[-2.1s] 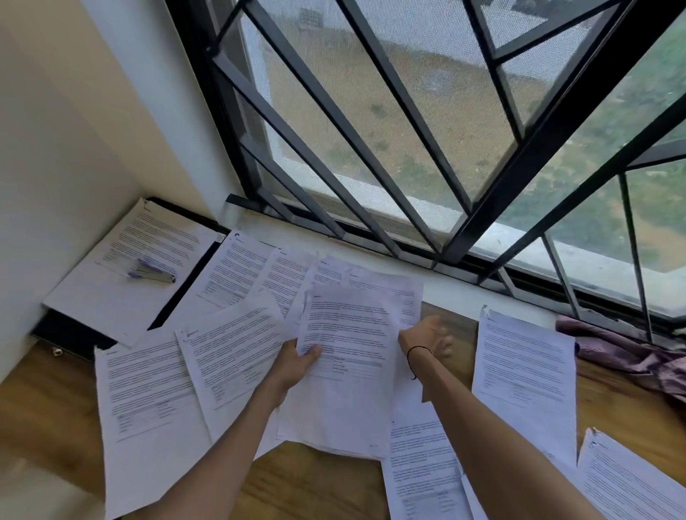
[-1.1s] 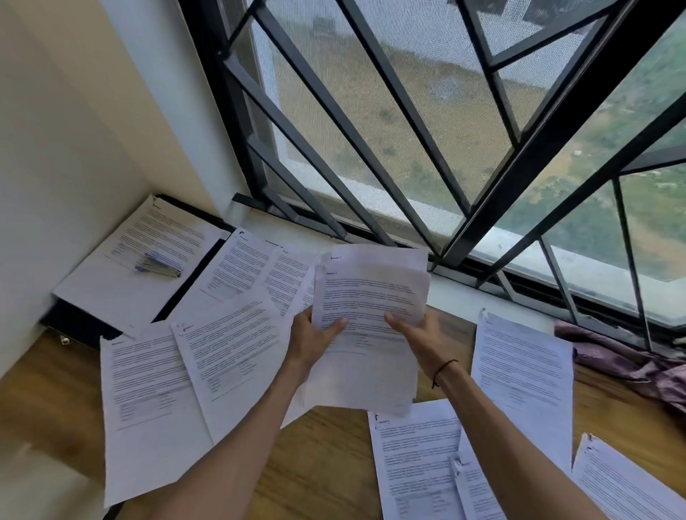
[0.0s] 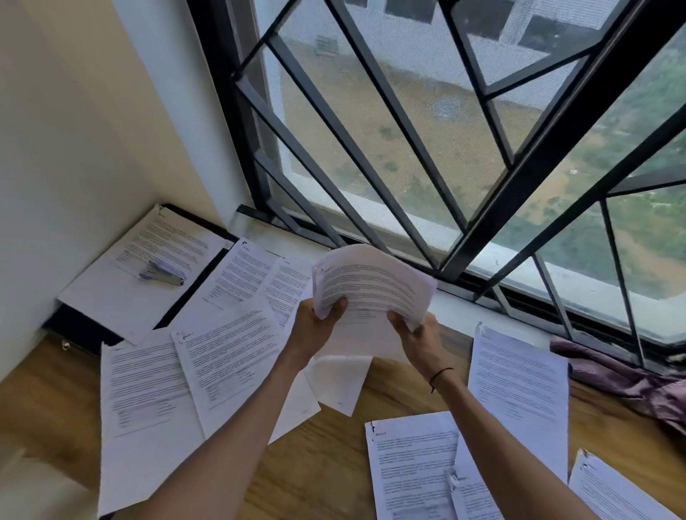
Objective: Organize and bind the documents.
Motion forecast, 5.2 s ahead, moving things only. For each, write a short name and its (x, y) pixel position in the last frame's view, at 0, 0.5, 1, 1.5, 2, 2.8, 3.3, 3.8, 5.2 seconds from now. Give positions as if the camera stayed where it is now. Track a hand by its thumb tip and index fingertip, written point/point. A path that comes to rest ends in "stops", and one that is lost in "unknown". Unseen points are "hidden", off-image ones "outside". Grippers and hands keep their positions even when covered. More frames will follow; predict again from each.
stack of printed papers: (367, 303) (321, 318) (269, 340) (247, 338) (239, 342) (242, 345) (230, 294) (237, 271) (233, 282)
printed paper sheet: (286, 292) (286, 292) (286, 292) (286, 292) (286, 292) (257, 248) (237, 204) (262, 234) hidden
left hand: (345, 300)/(346, 296) (299, 300)/(299, 293) (245, 323)/(243, 321) (222, 323)/(222, 320) (215, 328)/(213, 327) (222, 331)/(221, 329) (206, 282)/(193, 266) (214, 266)/(214, 262) (216, 287)/(204, 266)
right hand: (390, 311)/(392, 305) (343, 311)/(345, 312) (303, 316)/(311, 319) (293, 294)/(296, 295) (296, 281)/(309, 257) (290, 219)/(280, 216) (253, 153)/(243, 160) (214, 185)/(234, 201) (265, 278)/(267, 257)

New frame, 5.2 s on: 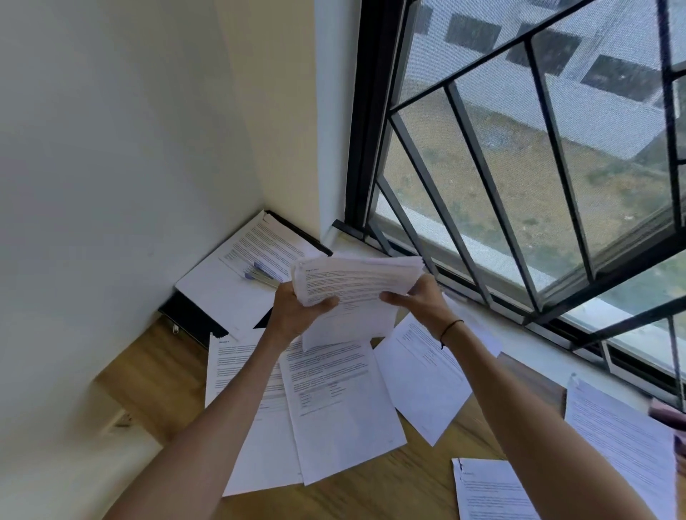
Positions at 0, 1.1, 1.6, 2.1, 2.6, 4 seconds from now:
stack of printed papers: (352, 298) (351, 291) (334, 319) (348, 360) (408, 374) (382, 368)
left hand: (337, 300)/(329, 279) (331, 297)/(336, 292) (307, 308)/(309, 303) (327, 353)/(327, 341) (293, 376)/(263, 376) (351, 344)/(348, 339)
right hand: (382, 299)/(383, 279) (368, 301)/(368, 294) (352, 310)/(351, 306) (363, 352)/(362, 343) (426, 373)/(428, 366) (405, 362)/(421, 348)

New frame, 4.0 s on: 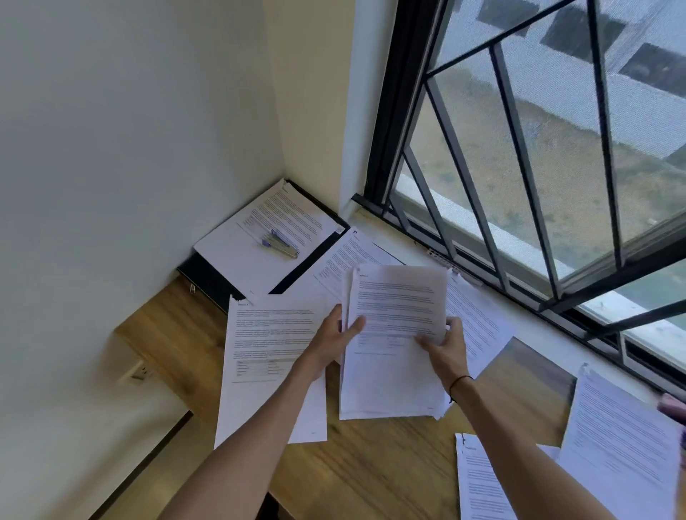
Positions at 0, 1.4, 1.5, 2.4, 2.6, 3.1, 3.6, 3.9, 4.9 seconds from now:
stack of printed papers: (394, 341) (413, 305) (415, 306) (419, 302) (417, 294) (401, 298) (433, 303) (422, 299) (432, 308)
left hand: (366, 314)/(362, 310) (392, 271)/(398, 268) (395, 278)/(398, 273) (399, 281)/(398, 274) (395, 280)/(397, 273) (381, 283)/(382, 273) (400, 291)/(411, 277) (366, 276)/(369, 276) (386, 293)/(382, 284)
right hand: (418, 337)/(435, 325) (445, 296)/(445, 287) (441, 301)/(444, 290) (442, 297)/(446, 282) (438, 293)/(440, 285) (429, 292)/(430, 302) (454, 287)/(448, 296) (485, 321)/(486, 310) (472, 319)/(477, 316)

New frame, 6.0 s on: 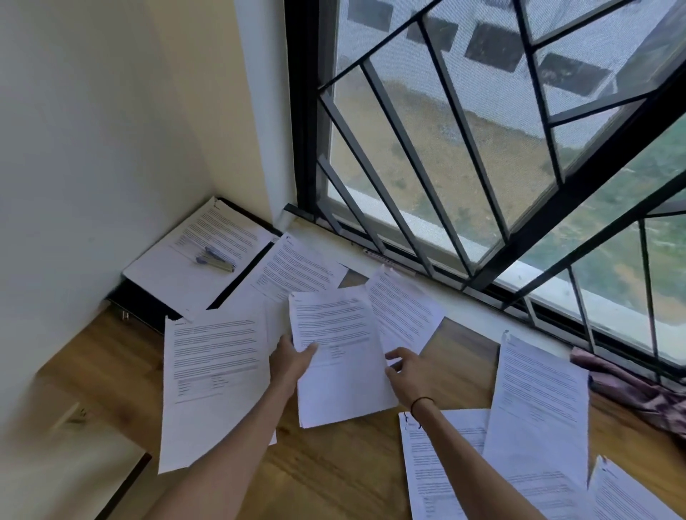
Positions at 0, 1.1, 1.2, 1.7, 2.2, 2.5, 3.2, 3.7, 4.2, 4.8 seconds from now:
left hand: (317, 343)/(302, 342) (315, 434)/(296, 388) (313, 426)/(298, 388) (304, 420)/(297, 388) (322, 420)/(307, 402) (308, 423)/(300, 411) (306, 429)/(297, 410) (297, 423)/(300, 404) (293, 422)/(293, 417) (291, 406)/(284, 413)
right hand: (389, 364)/(388, 358) (382, 403)/(382, 362) (381, 402)/(381, 361) (382, 407)/(380, 367) (380, 407)/(380, 365) (381, 407)/(381, 366) (379, 409)/(383, 361) (380, 407)/(381, 363) (383, 407)/(381, 362) (367, 417)/(381, 358)

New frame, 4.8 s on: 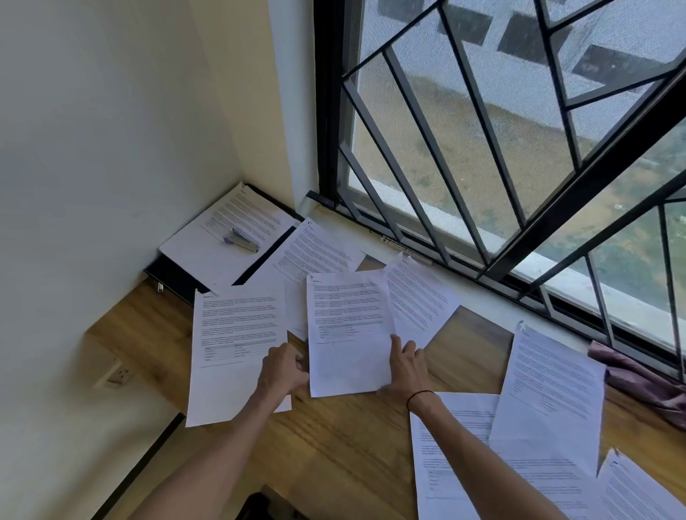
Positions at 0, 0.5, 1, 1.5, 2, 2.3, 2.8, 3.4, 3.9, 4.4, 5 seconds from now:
stack of printed papers: (349, 332) (351, 334) (351, 334) (351, 334) (351, 334) (351, 334) (351, 334) (354, 333) (354, 333) (353, 333) (356, 268)
small blue and silver stapler: (242, 240) (242, 240) (242, 240) (238, 236) (271, 226) (335, 252) (381, 274) (395, 279) (390, 272) (394, 271) (421, 236)
left hand: (306, 376)/(299, 381) (299, 319)/(291, 312) (263, 258)/(257, 263) (223, 249)/(229, 252) (247, 245)/(238, 243) (322, 280)/(317, 264) (333, 297)/(315, 272) (323, 295)/(306, 279) (311, 293)/(312, 299) (315, 288)/(312, 287) (318, 229)/(319, 237)
right hand: (377, 393)/(394, 339) (356, 325)/(385, 306) (302, 275)/(325, 255) (234, 248)/(252, 231) (279, 238)/(277, 228) (330, 255)/(338, 259) (370, 275)/(385, 281) (388, 287)/(396, 290) (386, 285)/(388, 285) (385, 282)/(391, 283) (398, 237)/(403, 243)

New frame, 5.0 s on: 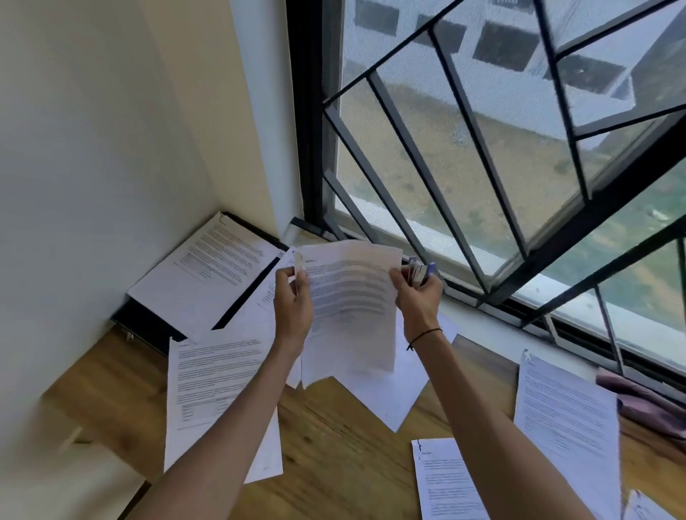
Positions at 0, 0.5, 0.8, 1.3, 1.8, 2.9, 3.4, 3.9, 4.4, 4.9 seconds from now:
stack of printed papers: (348, 311) (358, 326) (356, 322) (388, 337) (357, 355) (356, 361) (357, 361) (355, 359) (322, 355) (257, 325)
small blue and silver stapler: (418, 273) (427, 306) (432, 298) (441, 288) (434, 308) (430, 323) (427, 321) (422, 321) (391, 309) (308, 296)
left hand: (304, 271)/(306, 279) (332, 303)/(313, 278) (323, 291)/(314, 283) (401, 285)/(402, 272) (390, 291)/(389, 306) (403, 307)/(399, 310) (406, 310)/(399, 310) (394, 314)/(405, 310) (344, 291)/(355, 290) (256, 237)/(258, 240)
right hand: (392, 273)/(399, 281) (398, 295)/(410, 313) (400, 295)/(410, 307) (408, 299)/(419, 303) (407, 302)/(419, 312) (407, 327)/(423, 312) (402, 324)/(423, 317) (401, 320)/(422, 318) (382, 313)/(388, 314) (288, 319)/(302, 314)

